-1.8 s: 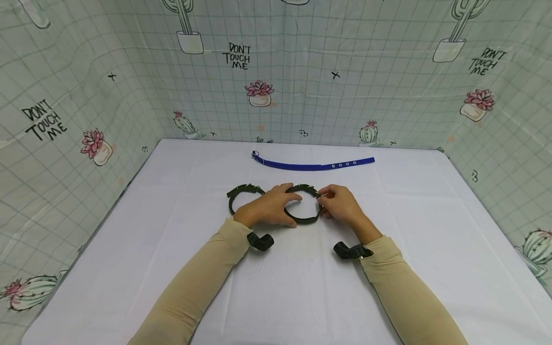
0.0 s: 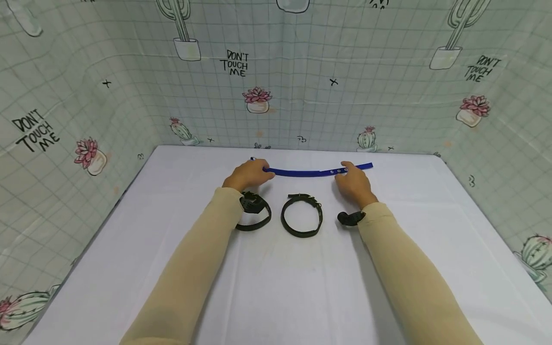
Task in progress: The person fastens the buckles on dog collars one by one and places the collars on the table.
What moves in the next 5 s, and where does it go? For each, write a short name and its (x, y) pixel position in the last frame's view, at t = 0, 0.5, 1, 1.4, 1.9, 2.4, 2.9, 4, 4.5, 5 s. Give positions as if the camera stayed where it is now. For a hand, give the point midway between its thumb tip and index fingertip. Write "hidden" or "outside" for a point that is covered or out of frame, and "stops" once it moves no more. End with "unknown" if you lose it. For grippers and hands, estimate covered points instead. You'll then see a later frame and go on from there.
blue dog collar: (310, 173) (312, 174) (311, 178) (310, 181) (313, 185) (318, 176) (317, 175) (317, 170) (318, 175) (315, 180)
left hand: (274, 172) (272, 167) (270, 173) (269, 168) (269, 165) (271, 162) (268, 162) (256, 161) (257, 159) (251, 157)
right hand: (342, 168) (339, 171) (341, 176) (342, 177) (346, 178) (353, 173) (355, 171) (366, 172) (364, 171) (357, 172)

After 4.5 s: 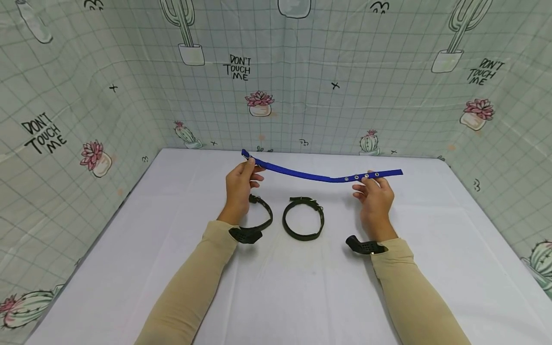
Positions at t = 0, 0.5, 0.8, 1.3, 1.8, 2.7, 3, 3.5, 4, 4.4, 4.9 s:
blue dog collar: (320, 178) (317, 183) (315, 184) (309, 188) (306, 196) (303, 203) (303, 204) (302, 209) (301, 218) (301, 223) (296, 222)
left hand: (259, 161) (253, 159) (248, 156) (244, 159) (239, 157) (247, 158) (247, 160) (257, 162) (269, 165) (275, 166) (281, 166)
right hand: (367, 174) (359, 175) (357, 176) (352, 179) (346, 184) (338, 181) (338, 181) (335, 177) (334, 172) (320, 177) (307, 187)

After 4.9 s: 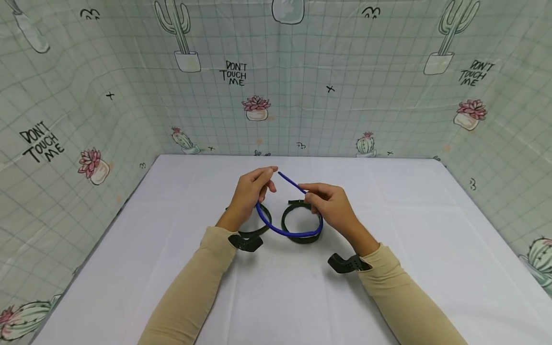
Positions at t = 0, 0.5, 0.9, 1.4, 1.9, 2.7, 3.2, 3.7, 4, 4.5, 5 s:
blue dog collar: (295, 225) (296, 226) (297, 223) (295, 220) (296, 220) (298, 225) (299, 225) (301, 212) (301, 210) (299, 209) (302, 214)
left hand: (278, 169) (284, 175) (283, 173) (277, 172) (283, 172) (300, 185) (304, 194) (303, 188) (302, 187) (304, 188) (309, 194)
right hand: (305, 190) (305, 193) (305, 190) (302, 192) (302, 191) (304, 186) (302, 191) (310, 184) (313, 181) (316, 177) (317, 176)

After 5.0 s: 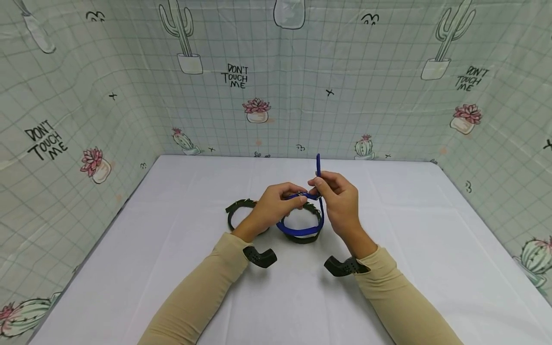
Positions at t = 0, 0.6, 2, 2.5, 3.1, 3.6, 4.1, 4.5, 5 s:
left hand: (308, 195) (304, 188) (301, 192) (301, 197) (305, 194) (303, 192) (292, 181) (289, 177) (285, 172)
right hand: (317, 177) (321, 173) (321, 196) (322, 202) (312, 200) (303, 196) (307, 194) (308, 192) (306, 188)

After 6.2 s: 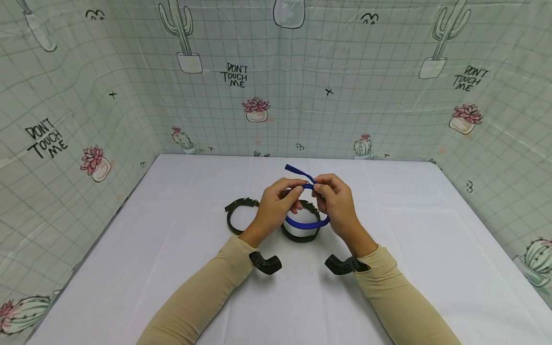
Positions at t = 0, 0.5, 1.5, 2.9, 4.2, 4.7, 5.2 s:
left hand: (306, 186) (306, 186) (306, 186) (308, 188) (306, 190) (300, 173) (306, 186)

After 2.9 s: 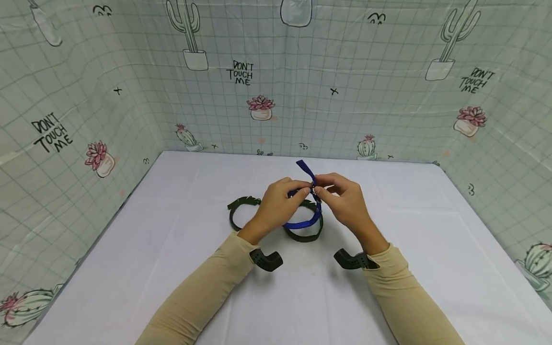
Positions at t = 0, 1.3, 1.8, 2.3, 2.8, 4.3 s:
left hand: (312, 187) (310, 190) (305, 172) (310, 185) (311, 186) (316, 197)
right hand: (316, 184) (317, 190) (318, 187) (319, 183) (315, 188) (325, 196)

